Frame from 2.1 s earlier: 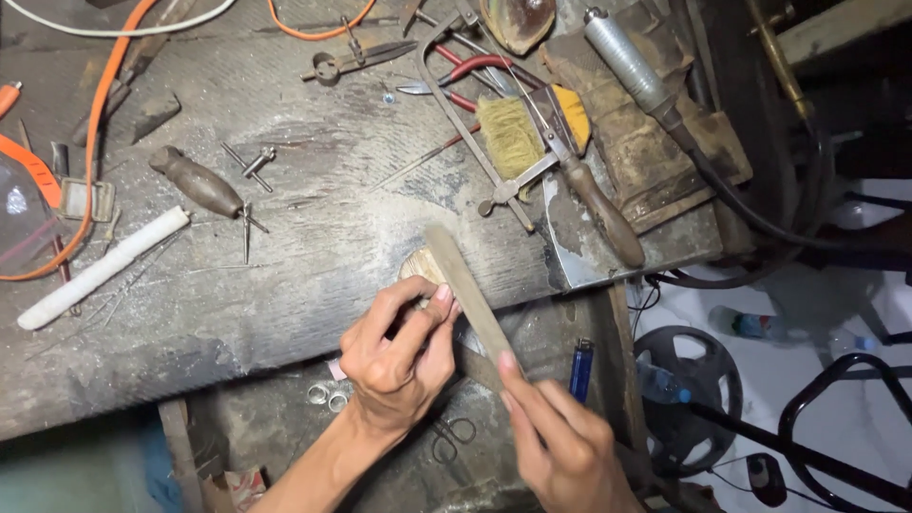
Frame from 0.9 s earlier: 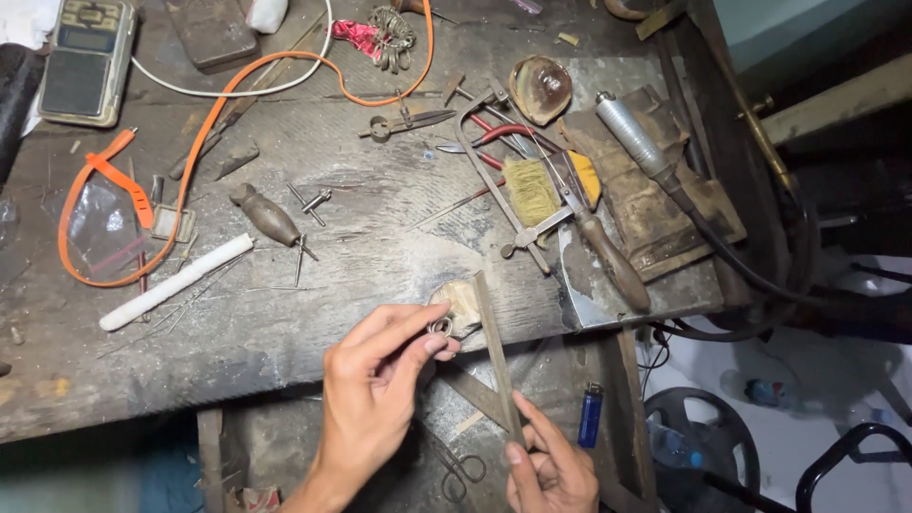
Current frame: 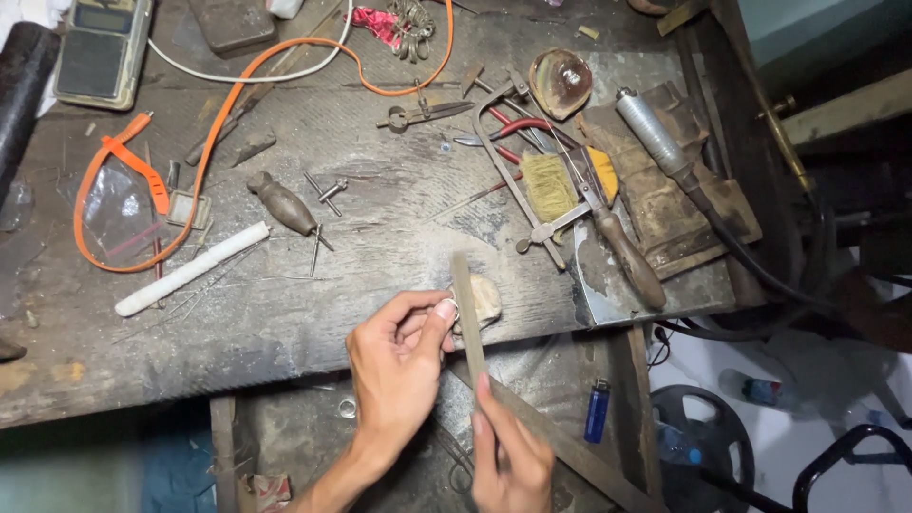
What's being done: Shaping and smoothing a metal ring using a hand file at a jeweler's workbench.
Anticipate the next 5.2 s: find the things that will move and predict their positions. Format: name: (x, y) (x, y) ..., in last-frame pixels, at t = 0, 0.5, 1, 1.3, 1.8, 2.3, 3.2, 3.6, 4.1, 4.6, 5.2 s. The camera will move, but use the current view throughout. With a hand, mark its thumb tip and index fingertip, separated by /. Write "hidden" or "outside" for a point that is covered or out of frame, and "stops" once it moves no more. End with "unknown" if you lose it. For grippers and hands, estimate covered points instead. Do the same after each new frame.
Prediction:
flat metal hand file: (470, 328) (476, 373) (467, 294) (488, 374) (469, 315) (484, 382) (465, 290) (481, 381) (483, 355) (488, 313) (490, 325)
right hand: (478, 417)/(479, 382) (493, 452)/(485, 420) (471, 386)/(488, 338) (498, 467)/(500, 427) (475, 408)/(476, 373) (495, 464)/(492, 432) (475, 388)/(478, 347) (489, 461)/(488, 426) (482, 454)/(492, 407) (489, 413)/(496, 374) (488, 418)/(498, 380)

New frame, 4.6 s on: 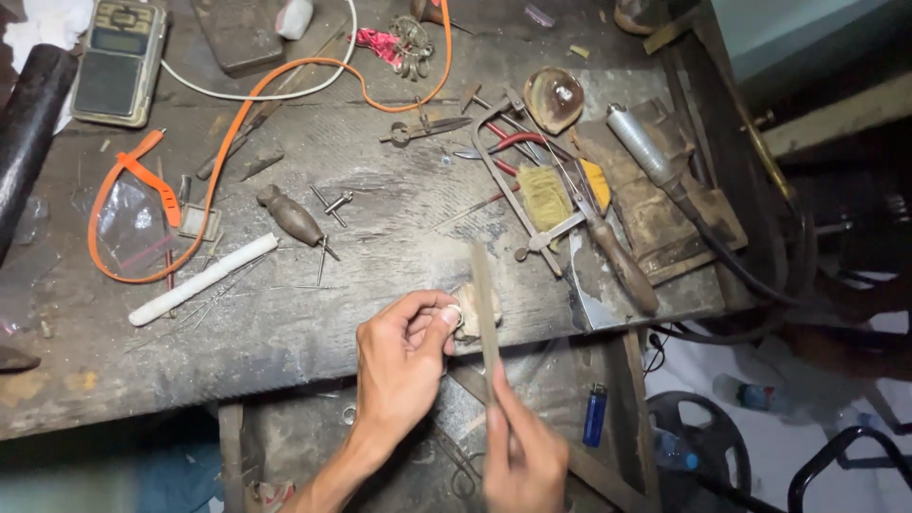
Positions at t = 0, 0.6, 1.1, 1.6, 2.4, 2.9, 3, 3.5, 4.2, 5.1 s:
flat metal hand file: (487, 316) (489, 328) (468, 297) (471, 314) (472, 330) (473, 332) (462, 297) (508, 282) (542, 285) (545, 280)
small silver ring: (456, 313) (456, 314) (454, 312) (455, 315) (454, 315) (453, 314) (452, 312) (477, 356) (498, 360) (500, 364)
left hand: (451, 313)/(458, 308) (454, 311)/(460, 307) (453, 311)/(461, 305) (455, 313)/(462, 310) (451, 313)/(459, 306) (452, 312)/(461, 303) (450, 311)/(458, 304) (478, 363)/(484, 342) (488, 368)/(497, 347) (492, 373)/(498, 349)
right hand: (489, 414)/(495, 375) (489, 418)/(497, 381) (485, 397)/(490, 354) (486, 412)/(490, 374) (479, 416)/(481, 378) (486, 418)/(487, 377) (490, 390)/(483, 345) (488, 371)/(494, 345) (505, 369)/(515, 349) (505, 373)/(515, 353)

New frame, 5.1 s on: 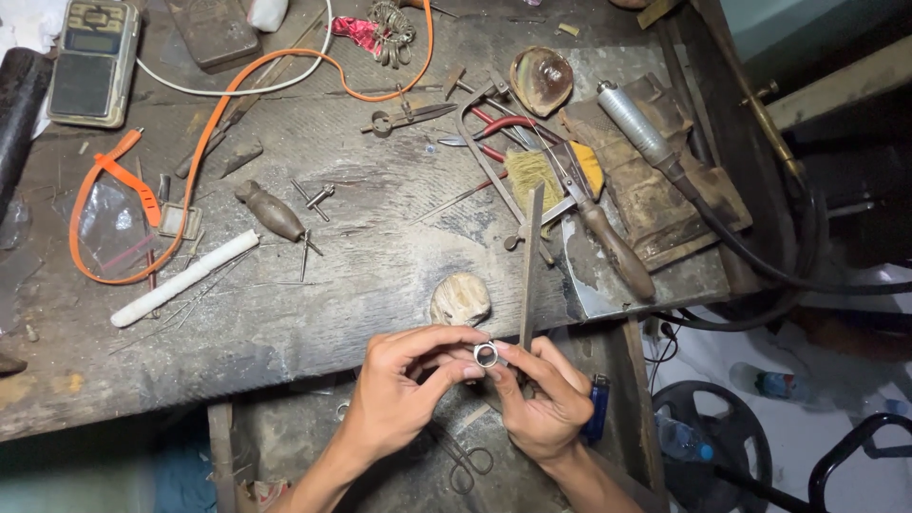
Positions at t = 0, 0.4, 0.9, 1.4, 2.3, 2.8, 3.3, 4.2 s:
flat metal hand file: (532, 268) (533, 270) (530, 273) (530, 274) (526, 280) (525, 290) (527, 288) (507, 282)
small silver ring: (486, 355) (486, 354) (484, 352) (485, 351) (485, 354) (492, 358) (499, 361) (446, 313)
left hand: (477, 365)/(484, 339) (480, 365)/(485, 340) (477, 363)/(485, 342) (472, 359)/(483, 341) (479, 357)/(485, 348) (477, 367)/(486, 345) (481, 376)/(498, 352) (455, 328)/(446, 318)
right hand: (492, 364)/(503, 343) (494, 365)/(502, 343) (494, 364)/(502, 342) (497, 361)/(501, 340) (494, 361)/(502, 343) (494, 361)/(498, 351) (498, 362)/(501, 363) (507, 383)/(523, 335)

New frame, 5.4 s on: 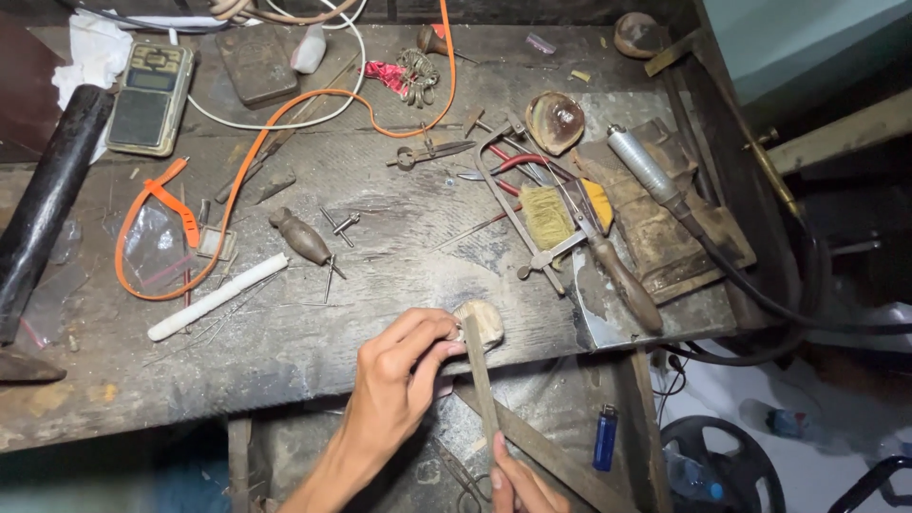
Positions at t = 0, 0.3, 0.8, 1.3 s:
flat metal hand file: (483, 388) (475, 352) (493, 395) (454, 286)
right hand: (497, 471)/(492, 438) (488, 435)/(487, 403) (508, 500)/(508, 450) (471, 380)/(473, 340)

